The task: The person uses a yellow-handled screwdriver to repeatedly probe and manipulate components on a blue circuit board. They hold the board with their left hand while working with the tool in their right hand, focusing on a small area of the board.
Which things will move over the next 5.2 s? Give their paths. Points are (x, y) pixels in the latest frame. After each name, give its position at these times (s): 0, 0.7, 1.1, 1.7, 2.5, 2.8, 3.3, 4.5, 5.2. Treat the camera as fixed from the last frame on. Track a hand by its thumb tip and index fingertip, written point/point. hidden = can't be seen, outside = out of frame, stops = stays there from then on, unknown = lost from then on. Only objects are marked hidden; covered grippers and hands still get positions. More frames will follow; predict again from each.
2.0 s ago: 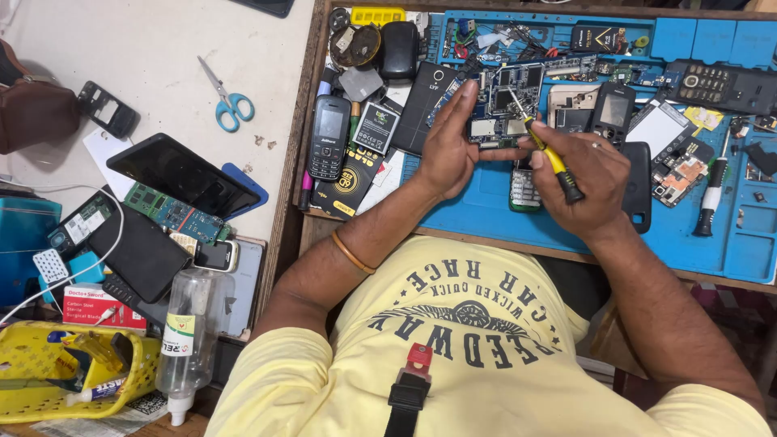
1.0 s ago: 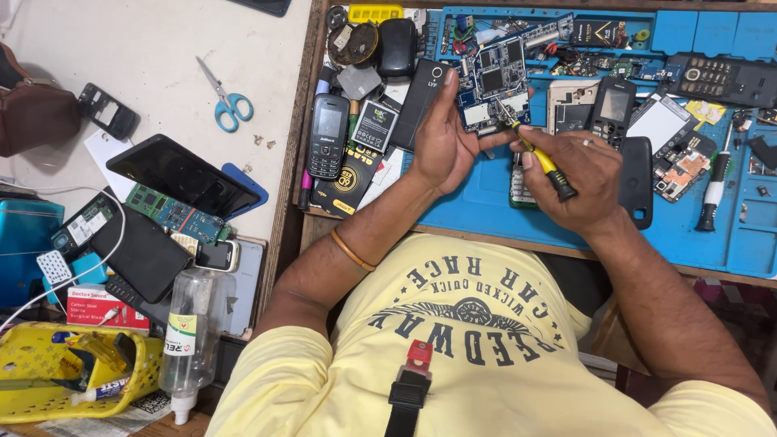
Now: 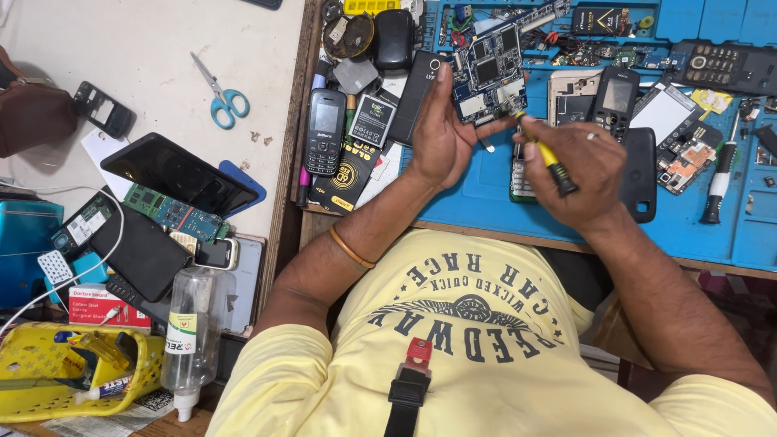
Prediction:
blue circuit board: (490, 72) (490, 71) (528, 89) (545, 83) (531, 89) (531, 85) (503, 67) (466, 46) (471, 50)
yellow-handled screwdriver: (544, 151) (591, 115) (595, 118) (618, 113) (605, 120) (604, 119) (595, 116) (560, 143) (549, 147)
left hand: (440, 69)/(486, 56) (490, 97)/(478, 57) (504, 109)/(499, 57) (506, 119)/(507, 74) (514, 122)/(510, 93) (527, 141)/(514, 84) (511, 116)/(496, 74) (468, 79)/(461, 57) (473, 83)/(466, 56)
right hand: (532, 142)/(525, 123) (570, 110)/(565, 104) (558, 119)/(577, 120) (580, 107)/(603, 108) (568, 118)/(590, 115) (566, 115)/(590, 112) (575, 116)/(578, 114) (542, 137)/(539, 113) (535, 139)/(531, 120)

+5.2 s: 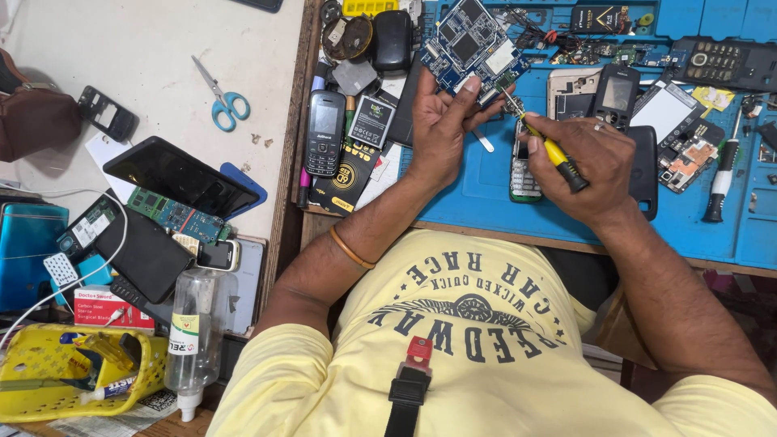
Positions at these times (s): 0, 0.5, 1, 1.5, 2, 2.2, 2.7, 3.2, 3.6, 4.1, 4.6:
blue circuit board: (471, 49) (475, 53) (480, 57) (492, 67) (506, 80) (508, 80) (512, 85) (517, 86) stops
yellow-handled screwdriver: (549, 146) (556, 138) (542, 152) (562, 147) (590, 121) (589, 123) (591, 126) (588, 131) (582, 136) (581, 137) (572, 145)
left hand: (473, 82)/(466, 55) (476, 89)/(470, 57) (478, 92)/(472, 60) (483, 92)/(484, 69) (493, 96)/(500, 78) (492, 97)/(499, 79) (495, 97)/(503, 80) (501, 99)/(506, 90) (507, 110)/(513, 93) (503, 112)/(511, 99) (510, 114)/(513, 94)
right hand: (535, 138)/(531, 118) (540, 131)/(541, 107) (530, 144)/(525, 122) (544, 137)/(542, 114) (574, 115)/(582, 90) (573, 119)/(579, 89) (576, 117)/(577, 91) (571, 122)/(569, 97) (565, 128)/(564, 106) (563, 128)/(560, 107) (556, 132)/(553, 112)

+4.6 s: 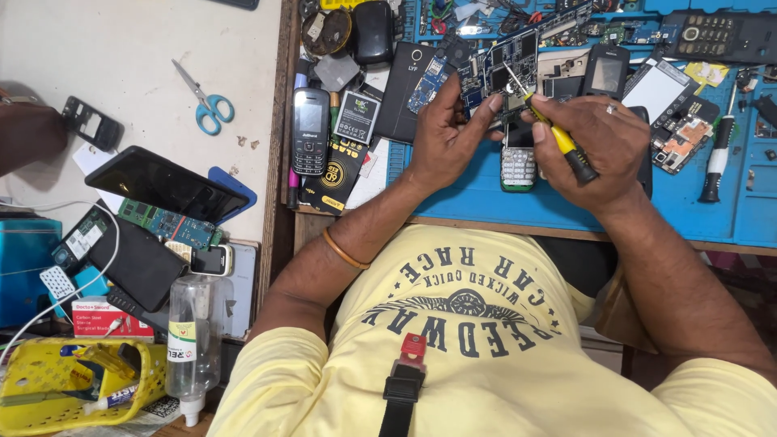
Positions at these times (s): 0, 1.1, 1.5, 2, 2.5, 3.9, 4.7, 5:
blue circuit board: (504, 78) (507, 73) (504, 67) (499, 67) (488, 61) (525, 85) (512, 80) (507, 76)
yellow-handled screwdriver: (557, 132) (582, 118) (556, 129) (550, 136) (563, 129) (563, 130) (549, 142) (581, 126)
left hand: (494, 103)/(496, 83) (492, 99)/(496, 80) (494, 102)/(496, 83) (490, 105)/(488, 74) (482, 93)/(481, 66) (508, 125)/(495, 52) (503, 118)/(481, 45) (501, 110)/(474, 38)
right hand: (540, 120)/(536, 100) (566, 106)/(553, 92) (538, 122)/(533, 100) (532, 126)/(525, 104) (544, 120)/(537, 101) (540, 122)/(542, 106) (529, 133)/(527, 117) (562, 111)/(560, 99)

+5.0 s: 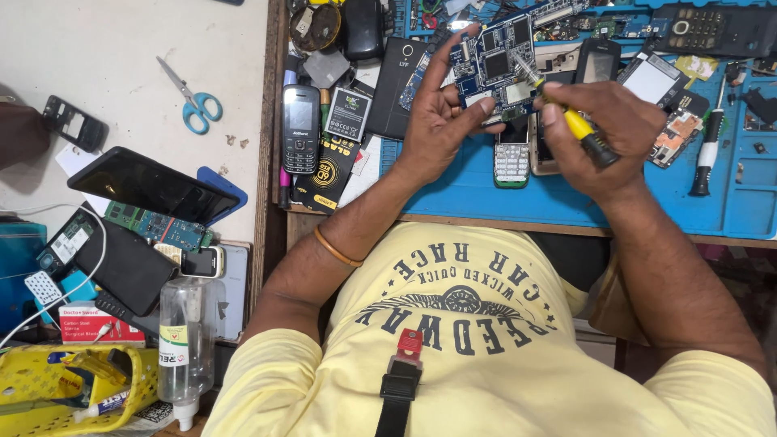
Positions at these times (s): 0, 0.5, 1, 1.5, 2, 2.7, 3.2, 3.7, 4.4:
blue circuit board: (498, 68) (505, 70) (498, 68) (494, 64) (489, 56) (491, 46) (474, 35) (474, 38) (466, 37)
yellow-handled screwdriver: (572, 119) (569, 112) (582, 110) (571, 114) (545, 131) (558, 118) (560, 110) (545, 123) (565, 113)
left hand: (492, 103)/(464, 30) (497, 109)/(476, 37) (489, 102)/(464, 32) (484, 100)/(456, 34) (476, 98)/(447, 30) (475, 86)/(447, 18) (461, 71)/(425, 10) (465, 74)/(427, 10) (457, 74)/(464, 58)
right hand: (552, 104)/(551, 91) (552, 99)/(555, 81) (563, 97)/(568, 78) (554, 103)/(557, 85) (527, 115)/(526, 104) (532, 108)/(530, 90) (539, 105)/(546, 73) (523, 120)/(521, 97) (542, 103)/(547, 88)

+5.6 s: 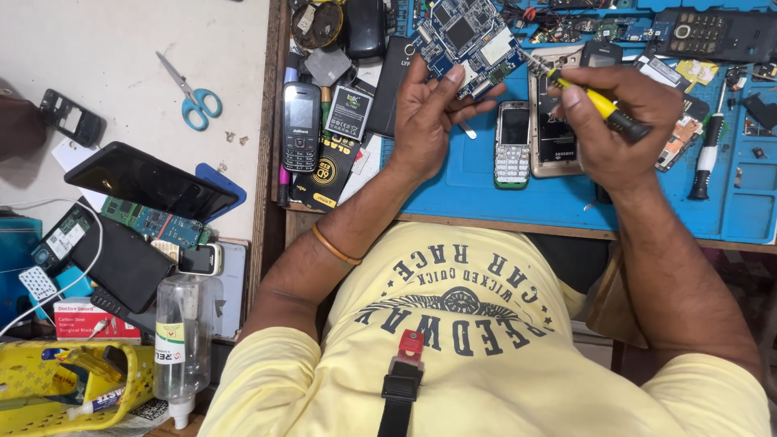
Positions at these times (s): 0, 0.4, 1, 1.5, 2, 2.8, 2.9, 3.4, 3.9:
blue circuit board: (466, 41) (466, 45) (462, 45) (469, 51) (497, 71) (502, 86) (502, 87) (502, 85) (516, 85)
yellow-handled screwdriver: (594, 98) (570, 118) (542, 134) (584, 127) (580, 107) (566, 121) (566, 124) (570, 120) (597, 103)
left hand: (455, 73)/(463, 53) (454, 72)/(457, 49) (450, 74)/(454, 52) (458, 80)/(446, 40) (484, 104)/(453, 30) (486, 108)/(464, 39) (487, 109)/(466, 41) (492, 109)/(467, 37) (517, 160)/(474, 45)
right hand: (570, 88)/(566, 75) (546, 111)/(543, 101) (522, 125)/(519, 111) (568, 110)/(560, 99) (555, 94)/(553, 83) (533, 109)/(542, 107) (534, 110)/(540, 107) (540, 109)/(545, 102) (558, 92)/(568, 92)

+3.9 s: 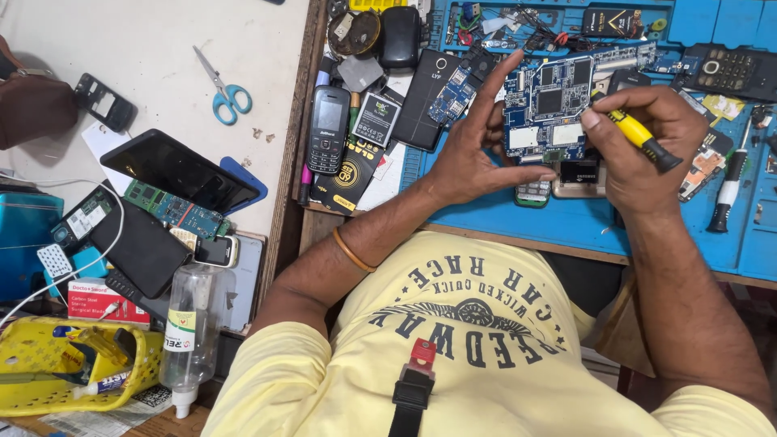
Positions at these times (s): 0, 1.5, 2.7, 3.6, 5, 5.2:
blue circuit board: (549, 103) (529, 93) (538, 97) (509, 89) stops
yellow-handled screwdriver: (629, 126) (609, 128) (622, 124) (613, 132) (633, 122) (630, 124)
left hand: (544, 176)/(511, 61) (526, 161)/(487, 56) (532, 163)/(504, 54) (502, 105)/(492, 66) (507, 115)/(501, 80) (505, 114)/(500, 81)
right hand: (590, 113)/(600, 113) (576, 118)/(589, 107) (581, 115)/(592, 100) (589, 115)/(588, 103) (617, 107)/(609, 91) (616, 107)/(609, 90)

